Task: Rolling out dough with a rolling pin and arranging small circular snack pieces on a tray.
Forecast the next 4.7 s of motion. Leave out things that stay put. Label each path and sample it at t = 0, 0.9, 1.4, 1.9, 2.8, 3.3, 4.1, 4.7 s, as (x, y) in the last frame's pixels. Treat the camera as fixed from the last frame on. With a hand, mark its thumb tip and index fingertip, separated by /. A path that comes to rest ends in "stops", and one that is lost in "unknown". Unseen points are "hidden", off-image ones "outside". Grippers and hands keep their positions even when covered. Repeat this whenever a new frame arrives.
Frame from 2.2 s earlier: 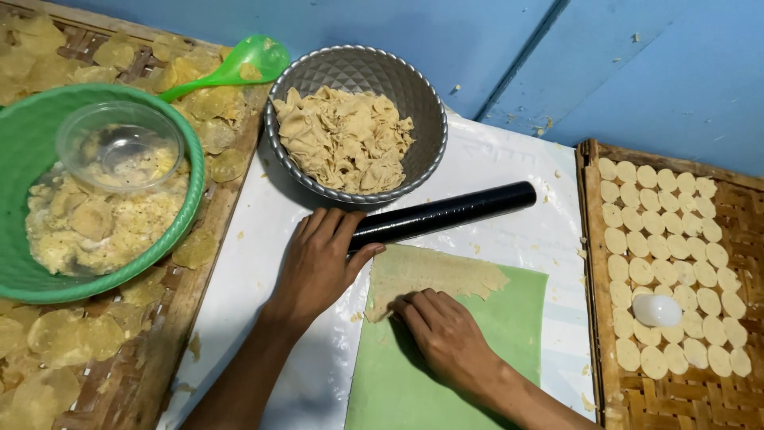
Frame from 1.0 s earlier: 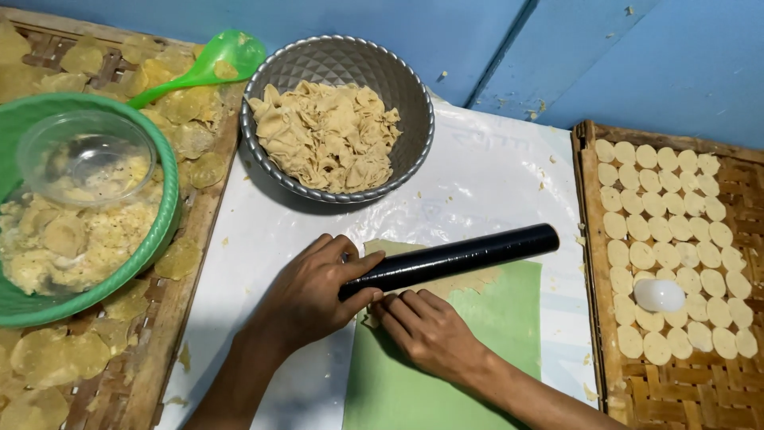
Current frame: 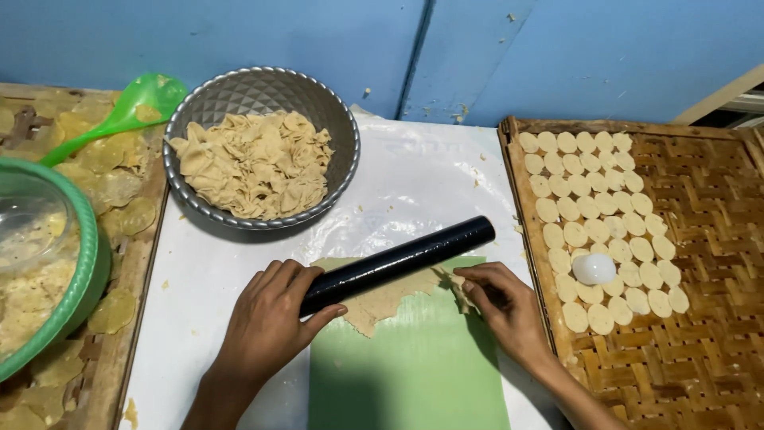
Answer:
black rolling pin: (376, 270) (374, 271) (376, 273) (388, 244) (446, 248) (473, 274) (465, 281) (436, 321)
torn dough scrap: (458, 287) (448, 283) (484, 318) (522, 355) (522, 355) (522, 355) (522, 355) hidden
left hand: (343, 308)/(322, 274) (342, 303)/(323, 266) (358, 300)/(357, 256) (363, 269)/(355, 228) (423, 271)/(421, 231) (436, 295)/(443, 254) (424, 300)/(431, 260) (403, 341)/(415, 304)
right hand: (470, 290)/(459, 273) (444, 303)/(439, 277) (455, 305)/(444, 286) (503, 247)/(504, 222) (532, 332)/(532, 319) (545, 354)/(551, 331) (536, 365)/(540, 331) (569, 337)/(560, 307)

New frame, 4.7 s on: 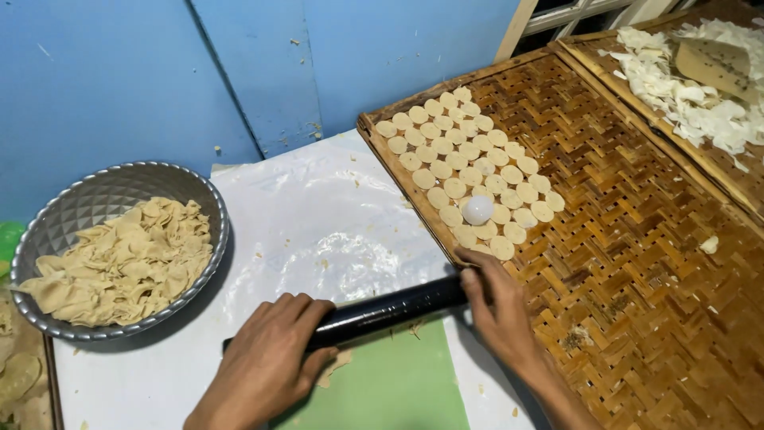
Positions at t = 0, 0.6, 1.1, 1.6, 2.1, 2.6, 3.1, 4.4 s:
black rolling pin: (358, 319) (357, 338) (352, 328) (343, 296) (337, 282) (323, 273) (325, 270) (326, 265)
small dough strip: hidden hidden hidden hidden hidden (340, 274) (340, 291) (413, 311)
left hand: (336, 352)/(333, 314) (375, 342)/(334, 297) (353, 308)/(324, 270) (331, 243)/(290, 214) (351, 293)/(338, 269) (328, 246)/(309, 270) (326, 242)/(306, 273) (351, 275)/(332, 254)
right hand: (468, 274)/(458, 251) (414, 294)/(405, 258) (396, 273)/(389, 238) (373, 203)/(374, 181) (397, 167)/(387, 173) (388, 268)/(383, 255) (393, 285)/(388, 276) (432, 289)/(424, 274)

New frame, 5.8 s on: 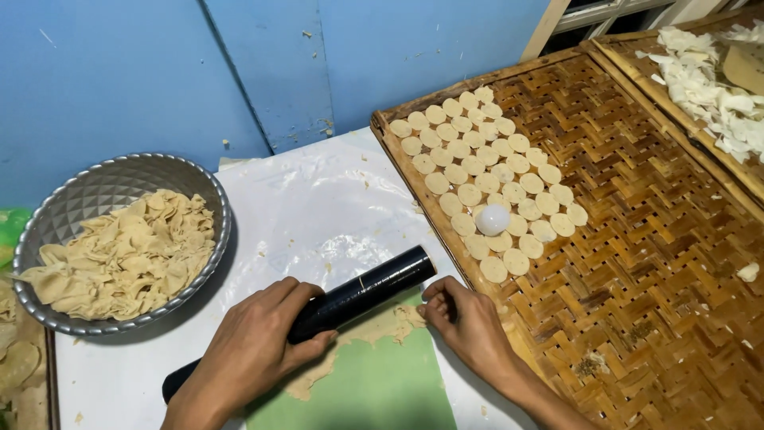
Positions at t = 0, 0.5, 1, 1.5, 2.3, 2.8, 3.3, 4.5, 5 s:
black rolling pin: (304, 325) (310, 334) (340, 343) (329, 316) (335, 307) (325, 278) (313, 264) (318, 252) (319, 253)
small dough scrap: hidden hidden hidden hidden hidden hidden (380, 273) (378, 277) (400, 255)
left hand: (332, 336)/(316, 301) (340, 347)/(324, 315) (372, 352)/(369, 312) (374, 303)/(344, 258) (368, 281)/(335, 239) (347, 236)/(323, 224) (324, 235)/(300, 247) (321, 224)/(299, 241) (320, 224)/(299, 241)
right hand: (422, 309)/(426, 300) (435, 311)/(434, 297) (416, 300)/(412, 264) (395, 254)/(392, 212) (394, 232)/(395, 198) (377, 160)/(389, 137) (389, 246)/(386, 244) (371, 272)/(379, 279) (406, 253)/(394, 232)

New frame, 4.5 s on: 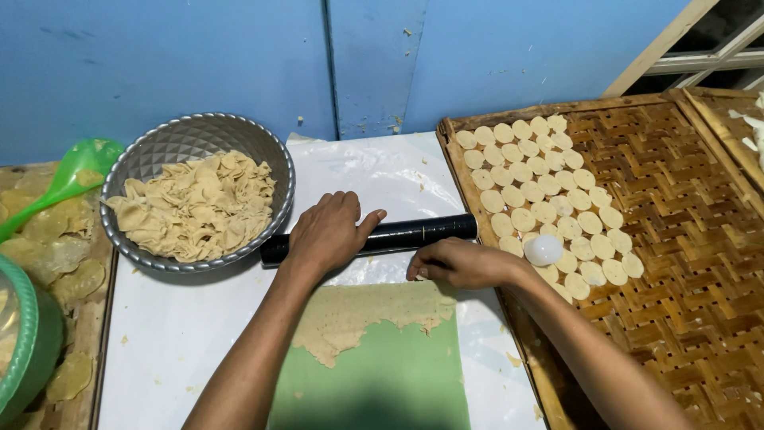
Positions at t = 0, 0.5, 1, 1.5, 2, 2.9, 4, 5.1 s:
black rolling pin: (369, 239) (369, 240) (369, 242) (369, 243) (370, 244) (376, 256) (358, 306) (352, 254)
small dough scrap: (420, 276) (449, 259) (443, 306) (436, 326) (441, 318) hidden hidden hidden
left hand: (378, 212)/(353, 225) (378, 212)/(353, 225) (379, 214)/(354, 222) (380, 216)/(356, 225) (380, 218)/(357, 226) (399, 278)/(381, 245) (399, 305)/(376, 254) (379, 258)/(358, 236)
right hand: (416, 269)/(421, 278) (456, 258)/(447, 235) (460, 313)/(450, 292) (443, 326)/(437, 304) (449, 338)/(442, 319) (484, 350)/(451, 303) (439, 291)/(441, 245) (433, 248)/(457, 225)

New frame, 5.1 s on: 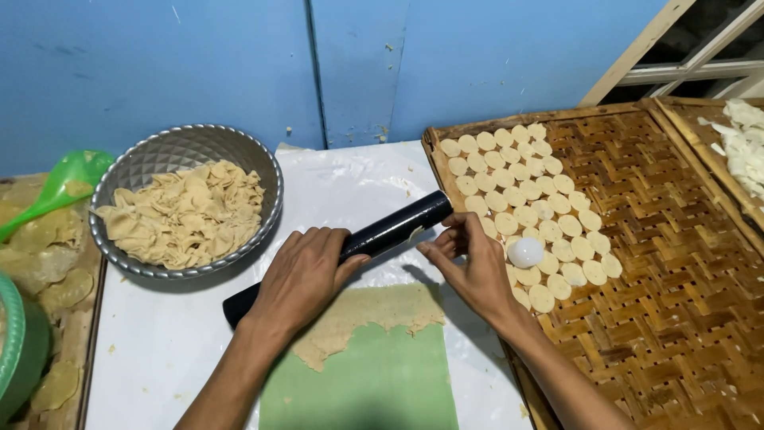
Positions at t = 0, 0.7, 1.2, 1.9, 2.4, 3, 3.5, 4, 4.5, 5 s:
black rolling pin: (340, 258) (292, 295) (348, 327) (337, 327) (355, 371) (349, 421) (305, 407) (274, 415) stops
tiny dough bit: (417, 234) (416, 333) (417, 332) hidden hidden hidden hidden hidden hidden hidden
left hand: (366, 261)/(346, 241) (319, 295)/(295, 273) (381, 336)/(356, 312) (370, 309)/(346, 259) (393, 399)/(370, 341) (343, 425)/(349, 393) outside outside outside outside
right hand: (420, 252)/(442, 229) (426, 335)/(424, 326) (447, 335)/(439, 326) (404, 278)/(404, 235) (428, 365)/(431, 310) (508, 379)/(491, 350) (441, 307)/(441, 322) (455, 317)/(442, 321) (450, 335)/(444, 331) (450, 344)/(443, 328)

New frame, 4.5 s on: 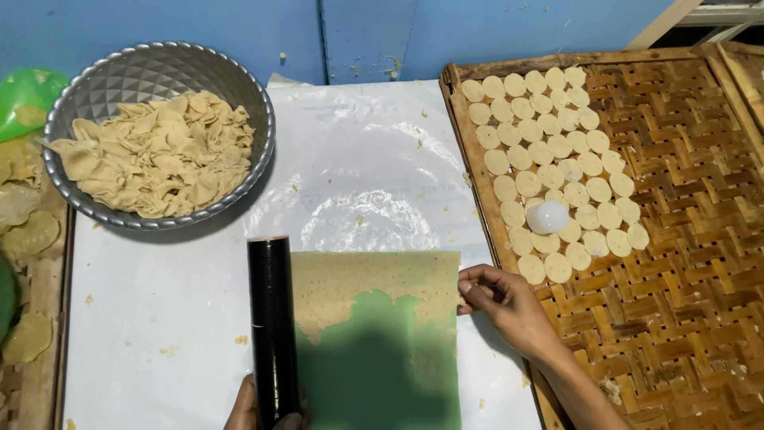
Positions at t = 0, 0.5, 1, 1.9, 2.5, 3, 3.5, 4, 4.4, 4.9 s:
black rolling pin: (275, 352) (277, 349) (271, 341) (320, 271) (332, 279) (347, 319) (362, 356) (338, 316) (284, 230) (284, 231)
left hand: (300, 412)/(286, 385) (302, 410)/(290, 383) (301, 386)/(290, 373) (339, 287)/(330, 258) (369, 277)/(339, 219) (357, 349)/(353, 308) (329, 385)/(321, 349) (311, 347)/(291, 314) (266, 265)/(238, 236) (275, 256)/(242, 237)
right hand: (462, 289)/(455, 285) (462, 299)/(455, 282) (425, 263)/(422, 252) (440, 285)/(435, 272) (389, 268)/(409, 208) (406, 353)/(412, 295) (415, 372)/(405, 320) unknown

